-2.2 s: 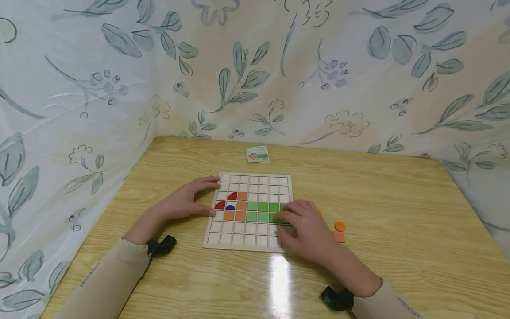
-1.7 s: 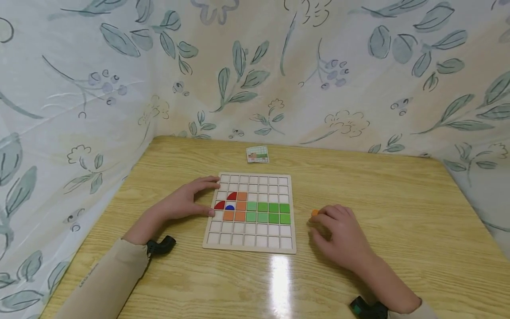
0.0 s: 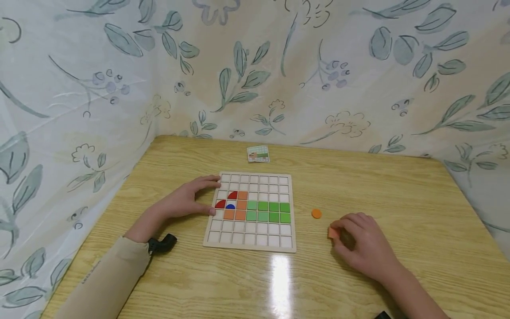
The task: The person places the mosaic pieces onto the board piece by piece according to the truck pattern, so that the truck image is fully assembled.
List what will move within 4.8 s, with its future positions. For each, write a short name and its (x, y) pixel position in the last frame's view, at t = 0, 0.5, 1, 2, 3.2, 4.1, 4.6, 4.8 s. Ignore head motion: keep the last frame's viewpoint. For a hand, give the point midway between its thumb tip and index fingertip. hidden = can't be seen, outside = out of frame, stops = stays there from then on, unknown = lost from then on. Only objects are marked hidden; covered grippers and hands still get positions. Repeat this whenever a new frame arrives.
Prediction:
orange square tile: (331, 233) (318, 229) (295, 220) (246, 214) (217, 213) stops
right hand: (336, 236) (321, 231) (298, 222) (247, 215) (217, 215) (219, 213) (239, 211) (254, 210)

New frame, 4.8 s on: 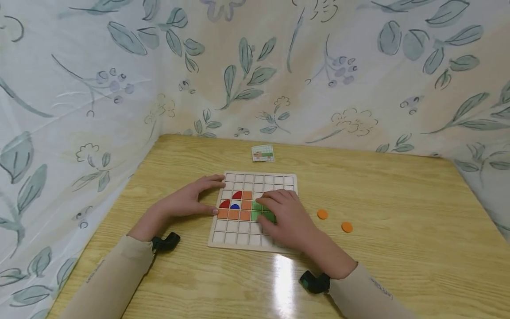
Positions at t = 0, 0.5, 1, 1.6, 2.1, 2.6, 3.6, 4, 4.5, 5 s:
orange round tile: (322, 214) (322, 214) (322, 214) (322, 214) (319, 212) (296, 218) (279, 228) stops
right hand: (259, 210) (296, 209) (318, 212) (323, 215) (320, 214) (296, 221) (278, 231) (279, 232) (289, 230) (318, 227)

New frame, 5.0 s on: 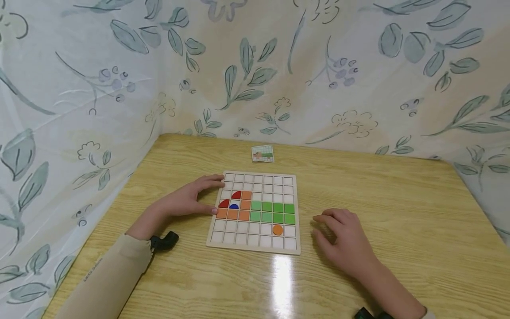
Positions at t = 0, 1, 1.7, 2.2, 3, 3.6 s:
orange round tile: (346, 228) (346, 228) (343, 227) (324, 222) (272, 219) (241, 225)
right hand: (316, 227) (345, 231) (341, 229) (323, 223) (272, 222) (238, 227)

